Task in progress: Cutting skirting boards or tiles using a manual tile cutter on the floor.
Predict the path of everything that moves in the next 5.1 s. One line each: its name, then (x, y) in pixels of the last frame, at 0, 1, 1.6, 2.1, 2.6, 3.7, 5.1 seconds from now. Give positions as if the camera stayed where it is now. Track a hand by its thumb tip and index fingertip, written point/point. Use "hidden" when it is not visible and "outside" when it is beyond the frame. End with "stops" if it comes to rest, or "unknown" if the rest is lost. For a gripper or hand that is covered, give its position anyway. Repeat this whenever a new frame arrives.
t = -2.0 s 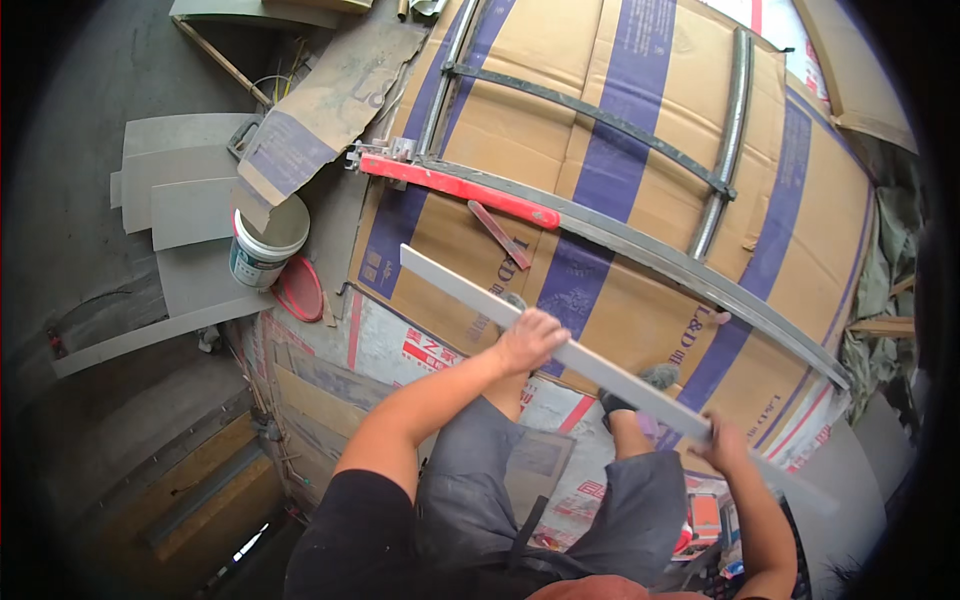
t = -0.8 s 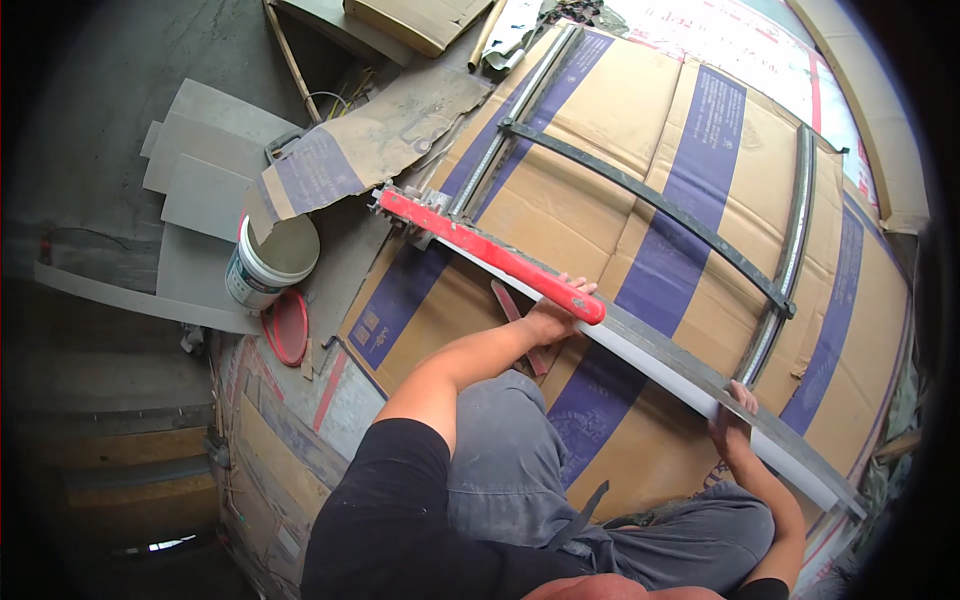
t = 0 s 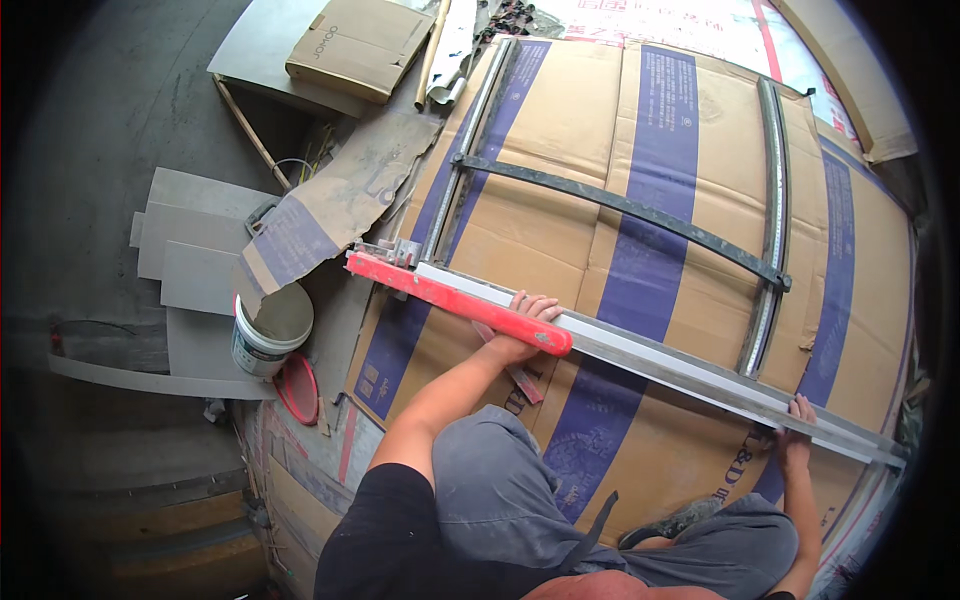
narrow grey-white tile strip: (660, 364) (659, 355) (654, 355) (662, 357) (659, 359) (677, 360) (680, 361)
left hand: (551, 333)/(557, 310) (546, 331)/(549, 306) (546, 327)/(550, 303) (543, 331)/(546, 305) (544, 335)/(547, 307) (540, 337)/(532, 300) (534, 364)/(526, 332)

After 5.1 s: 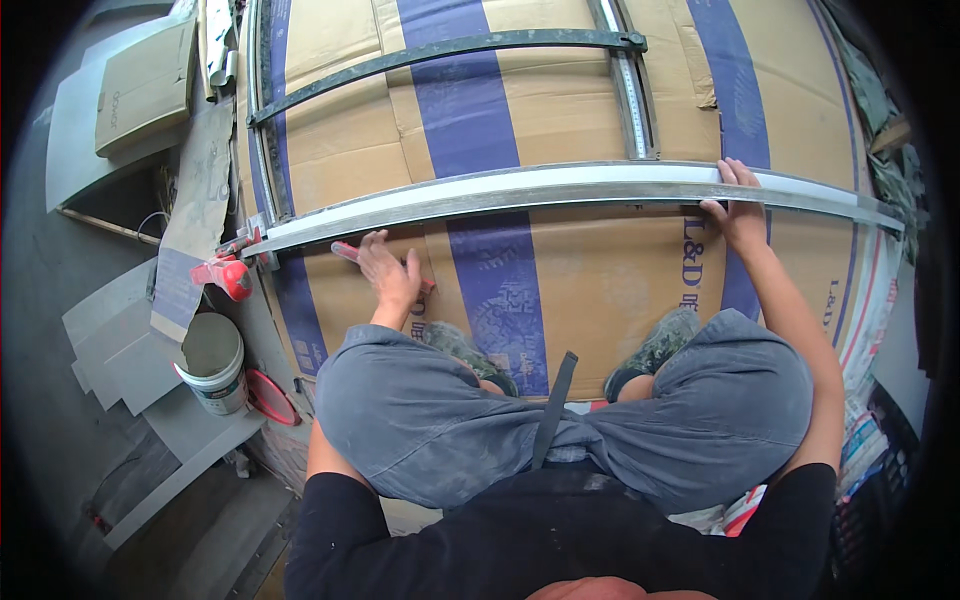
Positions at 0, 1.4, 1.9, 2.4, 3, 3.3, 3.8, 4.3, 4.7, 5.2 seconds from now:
narrow grey-white tile strip: (555, 175) hidden (564, 178) (482, 178) stops
red tile cutter handle: (222, 274) (222, 274) (222, 274) (222, 274) (222, 274) (210, 282) (671, 178) (860, 216) (887, 231) (894, 232)

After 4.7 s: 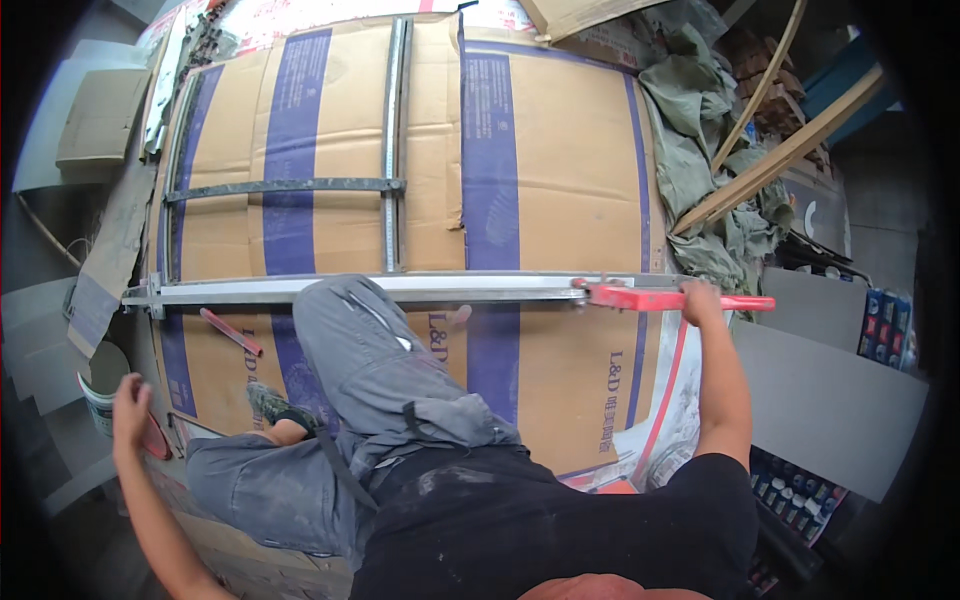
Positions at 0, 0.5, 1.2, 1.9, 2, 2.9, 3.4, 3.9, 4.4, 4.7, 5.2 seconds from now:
narrow grey-white tile strip: (393, 283) (393, 283) (393, 283) (393, 283) (393, 283) (393, 283) (393, 283) (393, 283) (393, 283) (393, 283) (332, 279)
red tile cutter handle: (675, 301) (705, 299) (705, 300) (669, 293) (644, 287) (233, 270) (188, 267) (179, 287) (164, 293) stops
left hand: (146, 391)/(140, 379) (132, 491)/(134, 498) (205, 532)/(219, 529) (218, 526)/(220, 523) (224, 538)/(224, 533) (260, 575)/(250, 567) (253, 570)/(247, 563) (253, 566)/(248, 562) (251, 564)/(245, 560) (241, 555)/(236, 551) (257, 567)/(251, 561)
right hand: (689, 302)/(686, 295) (742, 297)/(743, 295) (739, 290)/(739, 294) (704, 302)/(713, 291) (682, 302)/(691, 287) (266, 266)/(266, 247) (205, 267)/(204, 252) (218, 283)/(207, 257) (206, 279)/(214, 269) (272, 230)/(281, 216) (362, 279)/(343, 255)

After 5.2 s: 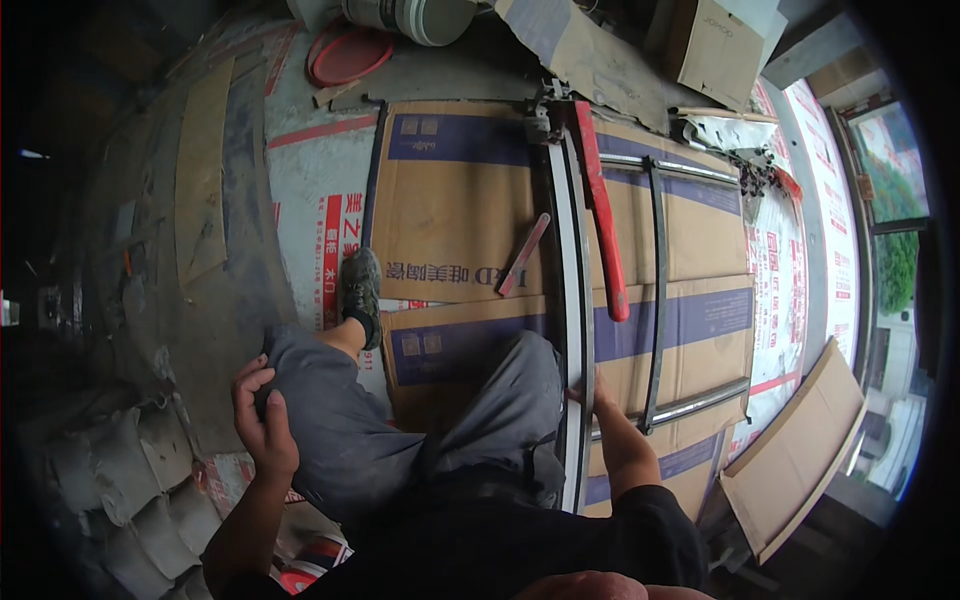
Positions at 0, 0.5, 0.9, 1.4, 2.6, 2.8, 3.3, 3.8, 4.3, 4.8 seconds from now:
narrow grey-white tile strip: (576, 375) (587, 370) (592, 361) (593, 351) (632, 349) (623, 351) (621, 355) (616, 363) (623, 364) (689, 350)
left hand: (275, 398)/(272, 375) (270, 395)/(266, 374) (269, 394)/(264, 373) (267, 397)/(262, 378) (271, 389)/(267, 373) (269, 389)/(265, 373) (273, 387)/(268, 371) (275, 389)/(272, 372) (278, 388)/(274, 371) (259, 380)/(260, 359)
right hand: (570, 394)/(586, 368) (581, 389)/(597, 379) (572, 388)/(594, 384) (574, 386)/(593, 381) (620, 364)/(640, 360) (612, 374)/(635, 370) (613, 376)/(622, 383) (602, 385)/(625, 384) (608, 394)/(619, 395) (673, 375)/(683, 379)

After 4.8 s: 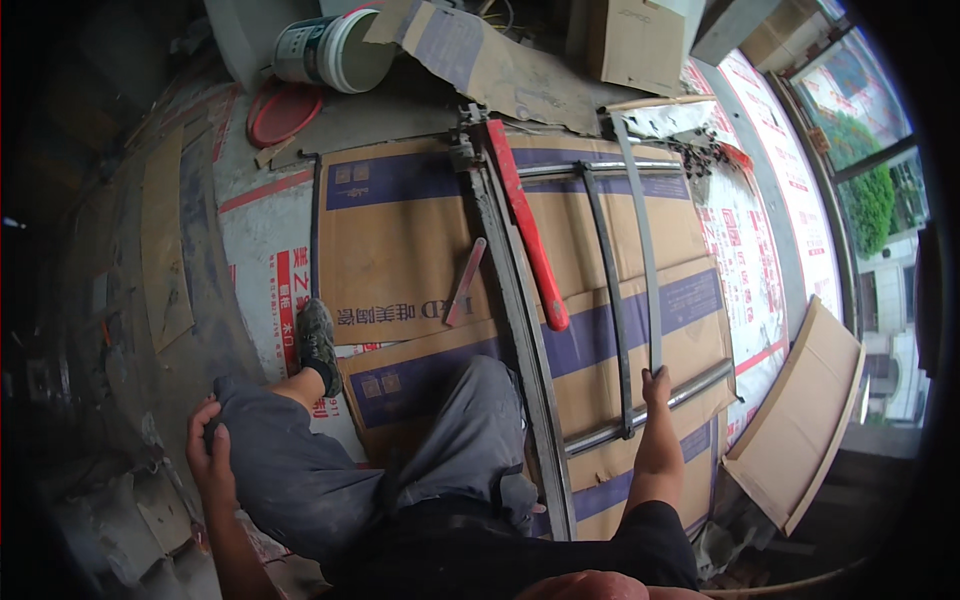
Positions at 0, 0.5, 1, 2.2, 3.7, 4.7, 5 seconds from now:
narrow grey-white tile strip: (657, 345) (647, 328) (642, 311) (642, 285) stops
left hand: (218, 425)/(218, 407) (198, 442)/(199, 426) (204, 431)/(204, 416) (287, 363)/(288, 346) (151, 76)/(154, 84) unknown
right hand: (646, 373)/(658, 376) (640, 362)/(650, 362) (639, 334)/(657, 327) (553, 377)/(574, 385) outside outside/(239, 11) outside/(240, 3)

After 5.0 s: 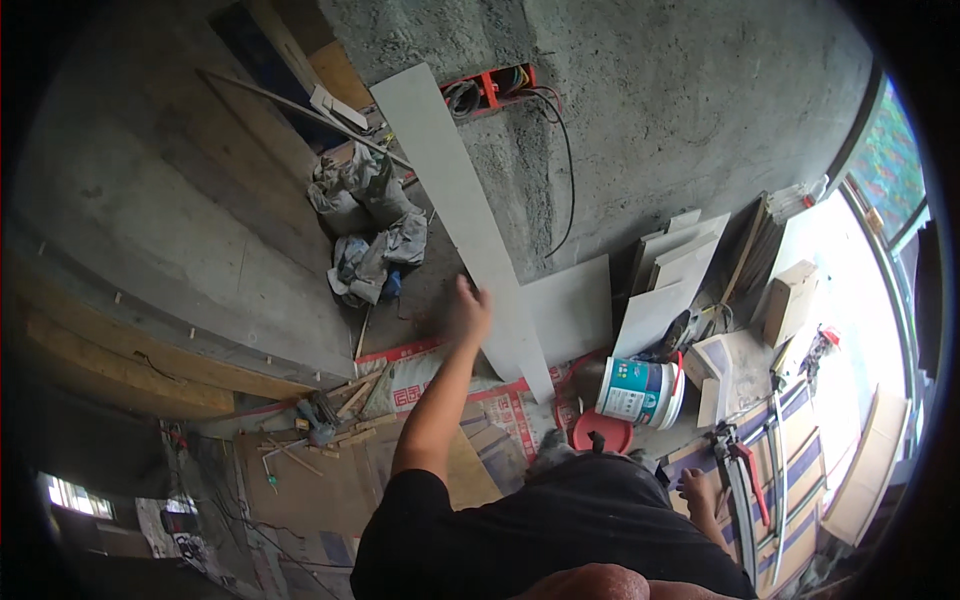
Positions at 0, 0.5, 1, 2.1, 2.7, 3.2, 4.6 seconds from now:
wider long grey tile plank: (470, 225) (449, 255) (623, 259) hidden (802, 562) (776, 567) (732, 555)
left hand: (475, 291)/(457, 280) (430, 261)/(435, 261) (605, 346)/(585, 329) (823, 564)/(839, 540) (783, 577)/(805, 559) (758, 586)/(777, 568) (717, 550)/(734, 540)
right hand: (684, 466)/(681, 469) (659, 513)/(658, 514) (650, 537)/(648, 539) unknown

